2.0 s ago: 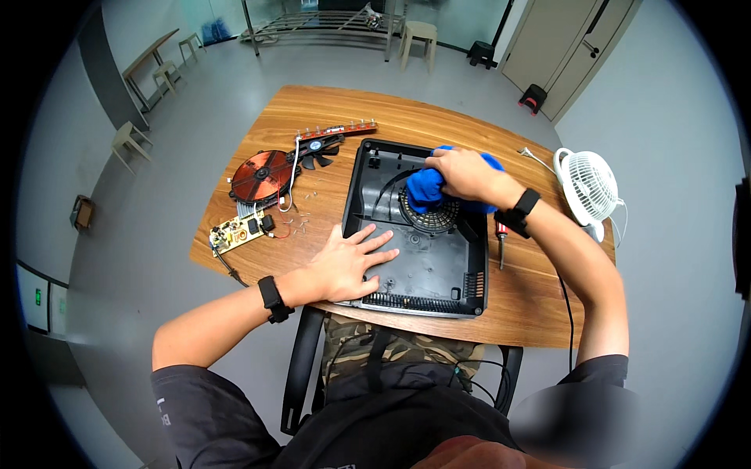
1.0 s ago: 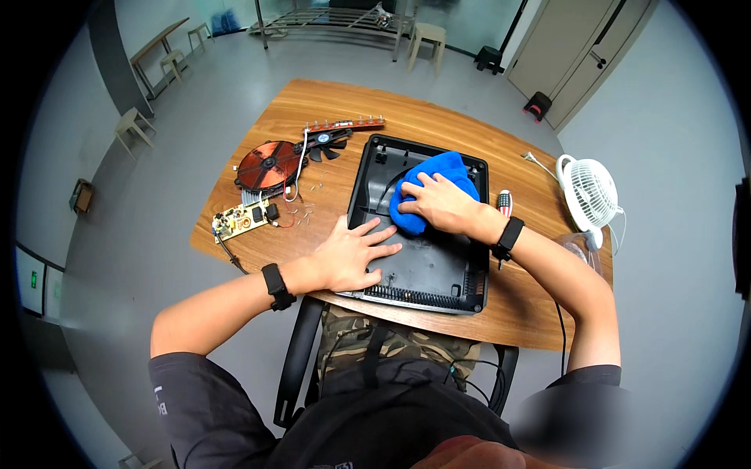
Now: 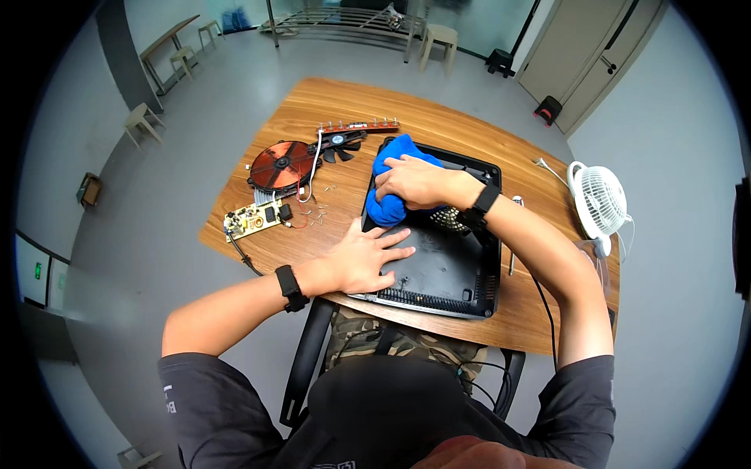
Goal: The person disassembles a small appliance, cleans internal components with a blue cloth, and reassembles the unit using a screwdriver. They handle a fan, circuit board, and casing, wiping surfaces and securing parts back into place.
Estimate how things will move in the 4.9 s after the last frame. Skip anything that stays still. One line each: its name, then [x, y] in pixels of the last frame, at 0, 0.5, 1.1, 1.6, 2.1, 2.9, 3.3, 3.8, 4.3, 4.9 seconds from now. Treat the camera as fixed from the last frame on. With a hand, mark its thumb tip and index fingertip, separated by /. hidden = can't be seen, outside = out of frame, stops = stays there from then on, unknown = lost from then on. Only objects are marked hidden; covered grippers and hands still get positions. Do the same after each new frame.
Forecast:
blue cloth: [397, 182] [410, 202] [495, 218] [496, 219] [453, 241] [475, 253] [462, 272] [457, 262] [455, 264] [415, 232]
left hand: [390, 275]/[409, 249] [387, 274]/[404, 250] [385, 272]/[408, 248] [384, 269]/[408, 245] [382, 270]/[403, 246] [386, 270]/[407, 246] [381, 269]/[406, 247] [382, 271]/[407, 247] [381, 226]/[380, 203] [368, 230]/[362, 220]
right hand: [406, 203]/[379, 200] [420, 227]/[400, 220] [511, 232]/[490, 220] [501, 226]/[484, 212] [456, 258]/[437, 249] [474, 271]/[468, 269] [465, 296]/[446, 289] [448, 271]/[438, 264] [461, 285]/[436, 267] [400, 244]/[383, 223]

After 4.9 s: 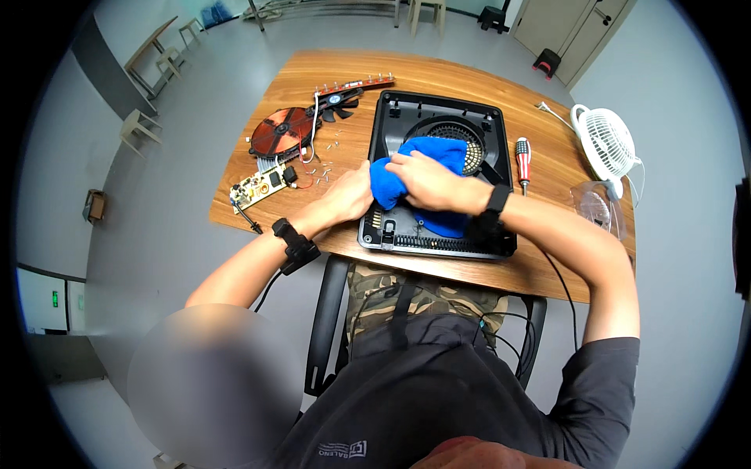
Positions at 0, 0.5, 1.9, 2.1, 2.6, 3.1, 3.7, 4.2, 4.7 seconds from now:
blue cloth: [422, 179] [428, 184] [416, 198] [399, 210] [401, 207] [406, 216] [408, 214] [407, 218] [417, 206]
right hand: [408, 193]/[388, 174] [426, 203]/[405, 200] [410, 213]/[390, 206] [406, 240]/[381, 229] [397, 240]/[383, 216] [414, 243]/[386, 230] [416, 238]/[390, 224] [415, 246]/[391, 234] [420, 204]/[401, 194]

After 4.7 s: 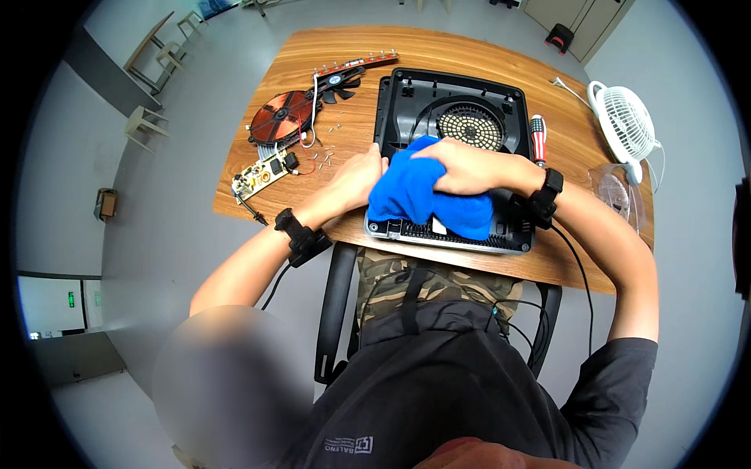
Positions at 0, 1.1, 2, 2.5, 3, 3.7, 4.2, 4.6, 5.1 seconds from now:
blue cloth: [426, 191] [451, 167] [565, 96] [519, 78] [521, 78] [565, 156] [563, 162] [558, 166] [553, 166]
black plastic vented casing: [454, 159] [466, 164] [471, 148] [394, 96] [431, 132] [485, 148] [488, 149] [485, 150] [474, 140]
left hand: [390, 161]/[374, 162] [381, 159]/[366, 160] [380, 127]/[368, 126] [327, 37]/[322, 11] [439, 68]/[415, 49] [397, 115]/[379, 116] [425, 122]/[404, 129] [430, 122]/[418, 124] [411, 101]/[396, 103]
right hand: [428, 189]/[408, 178] [457, 160]/[426, 145] [573, 79]/[567, 61] [521, 49]/[516, 33] [528, 49]/[527, 42] [544, 119]/[545, 114] [549, 129]/[548, 122] [549, 132]/[544, 123] [541, 129]/[537, 120]

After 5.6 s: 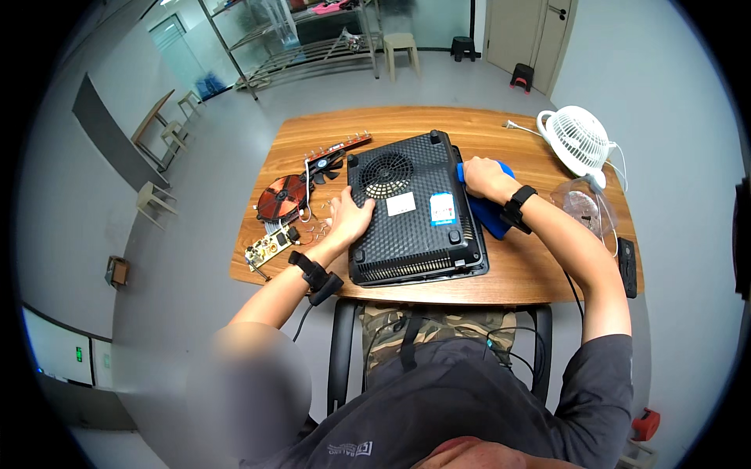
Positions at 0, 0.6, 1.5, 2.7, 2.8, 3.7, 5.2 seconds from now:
blue cloth: [489, 202] [490, 157] [396, 149] [366, 155] [366, 156] [437, 153] [452, 169]
left hand: [372, 200]/[344, 187] [378, 204]/[352, 189] [382, 211]/[362, 187] [392, 212]/[369, 187] stops
right hand: [473, 181]/[473, 180] [494, 125]/[495, 122] [395, 132]/[387, 117] [354, 176]/[343, 169] [350, 174]/[346, 161] [420, 149]/[422, 133] [435, 191]/[429, 164]

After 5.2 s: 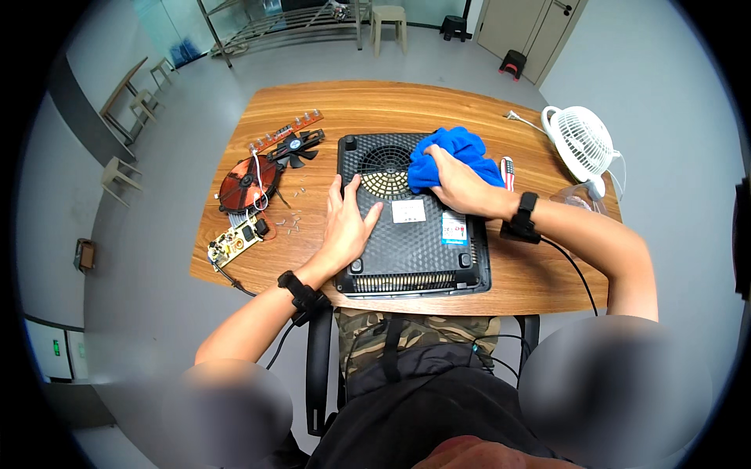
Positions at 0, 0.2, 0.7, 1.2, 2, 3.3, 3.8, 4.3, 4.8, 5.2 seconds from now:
blue cloth: [453, 162] [445, 159] [436, 158] [393, 140] [419, 166] [455, 197] [427, 233] [438, 231] [403, 236] [377, 241]
left hand: [379, 207]/[354, 177] [378, 207]/[354, 177] [377, 203]/[351, 175] [379, 204]/[343, 169] [376, 200]/[344, 171] [357, 196]/[346, 174] [358, 197]/[347, 171] [356, 197]/[346, 175] [365, 203]/[346, 172] [337, 187]/[341, 175]
right hand: [431, 185]/[427, 153] [416, 170]/[412, 141] [412, 191]/[400, 161] [365, 162]/[362, 143] [433, 212]/[409, 188] [466, 246]/[445, 221] [431, 293]/[423, 283] [456, 283]/[446, 277] [388, 297]/[374, 287] [354, 281]/[338, 275]

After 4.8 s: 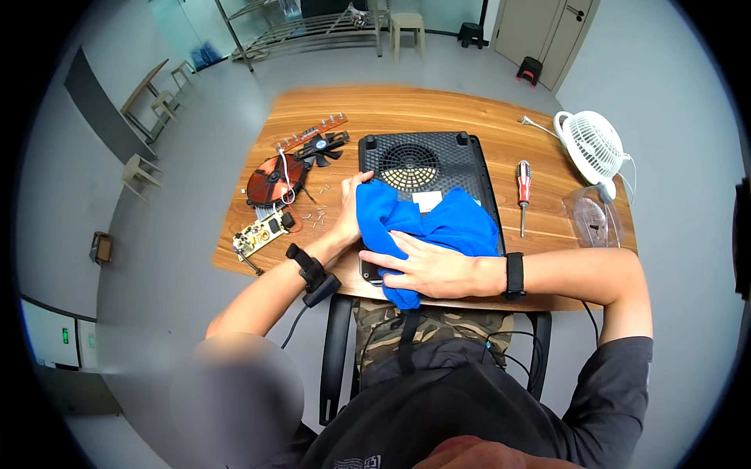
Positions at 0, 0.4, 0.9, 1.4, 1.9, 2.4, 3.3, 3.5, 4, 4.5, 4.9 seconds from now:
blue cloth: [422, 229] [399, 236] [397, 189] [506, 112] [515, 129] [531, 143] stops
black plastic vented casing: [426, 209] [426, 209] [426, 209] [426, 209] [426, 209] [426, 209] [428, 196] [424, 187] [372, 183] [432, 182] [476, 193]
left hand: [386, 200]/[369, 170] [360, 185]/[364, 174] [343, 167]/[360, 177] [366, 178]/[364, 182] [375, 186]/[364, 185] [380, 185]/[366, 184] [378, 173]/[373, 175] [373, 160]/[369, 156] [327, 113]/[331, 112] [418, 94]/[410, 93] [495, 108]/[492, 109]
right hand: [406, 286]/[393, 277] [374, 272]/[359, 266] [389, 186]/[362, 178] [496, 108]/[479, 85] [500, 151]/[492, 129] [478, 138]/[482, 124] [460, 134]/[463, 126] [461, 120]/[464, 113] [409, 130]/[412, 128] [448, 103]/[448, 113] [493, 88]/[487, 118]

